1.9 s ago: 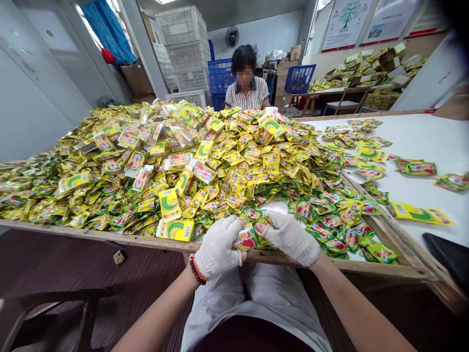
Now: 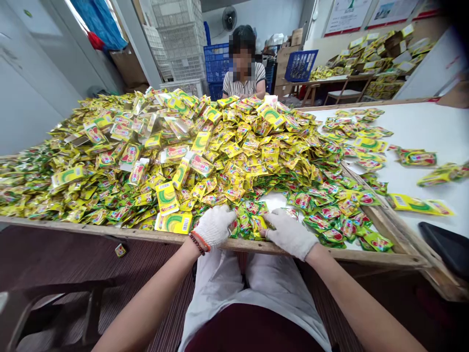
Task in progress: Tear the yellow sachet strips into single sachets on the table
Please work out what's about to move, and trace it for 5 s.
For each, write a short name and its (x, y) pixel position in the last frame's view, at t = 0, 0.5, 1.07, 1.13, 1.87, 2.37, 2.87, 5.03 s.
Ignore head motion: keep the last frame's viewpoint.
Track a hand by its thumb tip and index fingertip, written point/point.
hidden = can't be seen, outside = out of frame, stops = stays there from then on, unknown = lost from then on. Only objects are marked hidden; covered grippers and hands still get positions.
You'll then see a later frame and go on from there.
small yellow-green carton: (174, 222) (174, 222) (174, 222) (174, 222) (174, 217) (222, 230) (230, 232) hidden
bunch of green and yellow sachets: (259, 225) (266, 223) (252, 223) (250, 222) (253, 228) (267, 220) (252, 227) hidden
left hand: (232, 222)/(232, 220) (231, 214)/(229, 214) (253, 221)/(244, 219) (252, 221)/(244, 219) (192, 216)/(195, 213) (220, 238)/(218, 220) (230, 245)/(227, 226) (237, 198)/(234, 194)
right hand: (262, 228)/(263, 220) (267, 223)/(271, 225) (256, 219)/(255, 213) (254, 220)/(254, 211) (250, 229)/(250, 224) (263, 217)/(263, 212) (251, 225)/(251, 223) (262, 211)/(265, 203)

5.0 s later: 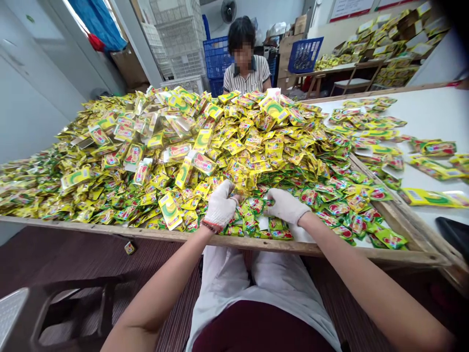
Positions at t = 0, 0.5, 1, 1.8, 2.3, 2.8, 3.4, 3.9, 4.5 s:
small yellow-green carton: (170, 210) (170, 210) (165, 207) (214, 246) (235, 238) (238, 234) (245, 236) (240, 230) (239, 229)
bunch of green and yellow sachets: (265, 201) (252, 208) (256, 213) (261, 221) (256, 226) (256, 227) hidden hidden hidden
left hand: (241, 196)/(238, 192) (250, 208)/(241, 211) (187, 208)/(195, 198) (208, 255)/(210, 235) (238, 245)/(231, 225) (239, 242)/(236, 225) (240, 244)/(242, 222) (245, 239)/(229, 207) (237, 223)/(241, 219)
right hand: (267, 209)/(270, 201) (257, 211)/(264, 215) unknown

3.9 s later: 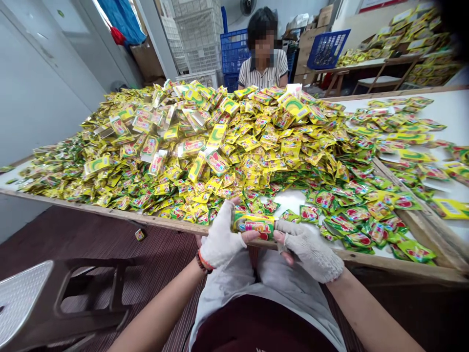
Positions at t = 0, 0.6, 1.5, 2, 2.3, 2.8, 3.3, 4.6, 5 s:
small yellow-green carton: (254, 226) (253, 225) (258, 229) outside outside outside outside hidden hidden
bunch of green and yellow sachets: hidden hidden hidden hidden (270, 201) (268, 211) (264, 213) (276, 210) (273, 217)
left hand: (258, 235)/(242, 202) (250, 218)/(254, 215) (258, 224)/(256, 220) (215, 185)/(213, 178) (215, 188)/(212, 182) (256, 211)/(251, 202) (266, 217)/(257, 211) (254, 196)/(245, 193) (227, 166)/(211, 156)
right hand: (273, 233)/(282, 245) (270, 229)/(268, 237) (265, 236)/(281, 248) (330, 183)/(318, 177) (267, 206)/(273, 203) (268, 210)/(270, 210) (274, 207)/(272, 212) (271, 209)/(270, 204) (268, 215)/(268, 215)

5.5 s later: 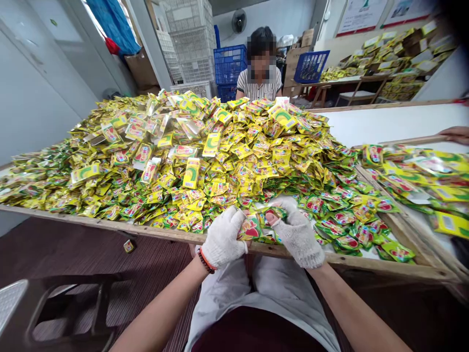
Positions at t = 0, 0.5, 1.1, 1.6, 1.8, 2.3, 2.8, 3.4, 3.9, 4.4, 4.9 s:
small yellow-green carton: (248, 227) (252, 230) (258, 237) (262, 239) (257, 226) (285, 194) hidden hidden hidden hidden hidden
small yellow-green carton: (191, 173) (191, 173) (191, 173) (191, 173) (191, 173) (191, 173) (191, 173) (191, 173) (191, 173) (210, 181) (244, 223)
bunch of green and yellow sachets: (273, 217) (271, 227) hidden hidden hidden hidden hidden hidden hidden hidden hidden
left hand: (248, 239)/(247, 214) (249, 243)/(252, 218) (248, 247)/(259, 221) (257, 248)/(264, 221) (259, 234)/(245, 205) (239, 205)/(236, 200) (215, 192)/(215, 185) (258, 213)/(257, 211) (253, 210)/(248, 210) (208, 191)/(212, 188) (239, 233)/(239, 208)
right hand: (269, 213)/(270, 209) (271, 225)/(270, 224) (273, 245)/(267, 252) (263, 246)/(265, 256) (267, 228)/(269, 239) (303, 207)/(303, 212) (298, 218)/(294, 208) (267, 210)/(272, 213) (262, 215)/(261, 210) (268, 215)/(263, 207) (269, 210)/(265, 206)

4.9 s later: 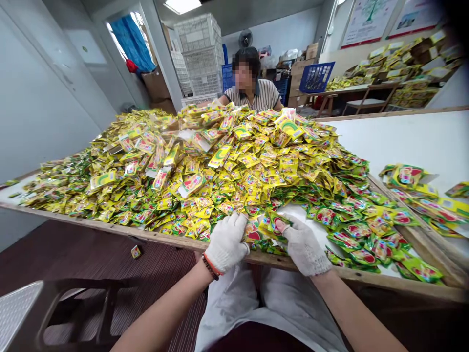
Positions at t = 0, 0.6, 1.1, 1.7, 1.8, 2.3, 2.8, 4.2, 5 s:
small yellow-green carton: (251, 233) (259, 236) (257, 236) (265, 235) (265, 233) (399, 155) hidden hidden hidden
bunch of green and yellow sachets: (277, 224) (277, 230) (276, 237) hidden hidden hidden hidden hidden hidden
bunch of green and yellow sachets: hidden hidden hidden hidden hidden hidden hidden (288, 227) (308, 225)
left hand: (246, 243)/(247, 217) (254, 248)/(258, 226) (254, 247)/(260, 223) (268, 249)/(261, 219) (265, 240)/(260, 227) (262, 204)/(263, 201) (257, 185)/(261, 181) (279, 225)/(272, 228) (255, 226)/(262, 206)
right hand: (277, 220)/(272, 216) (276, 225)/(272, 221) (278, 232)/(275, 234) (272, 240)/(279, 251) (274, 239)/(279, 251) (380, 201)/(360, 195) (322, 214)/(324, 212) (294, 225)/(298, 228) (304, 221)/(307, 219)

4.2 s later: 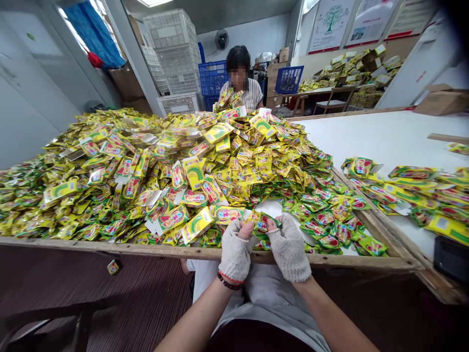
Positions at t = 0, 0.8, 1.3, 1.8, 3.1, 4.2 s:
small yellow-green carton: (230, 214) (234, 217) (251, 230) (261, 233) (292, 196) hidden
bunch of green and yellow sachets: (262, 224) (280, 220) (273, 222) (273, 225) hidden hidden
left hand: (253, 223)/(248, 226) (233, 225)/(238, 206) (250, 244)/(248, 221) (256, 247)/(256, 220) (253, 213)/(249, 209) (253, 201)/(253, 197)
right hand: (268, 221)/(272, 224) (276, 217)/(280, 214) (270, 219)/(270, 214) (271, 224)/(269, 220) (310, 207)/(302, 211) (284, 208)/(288, 210)

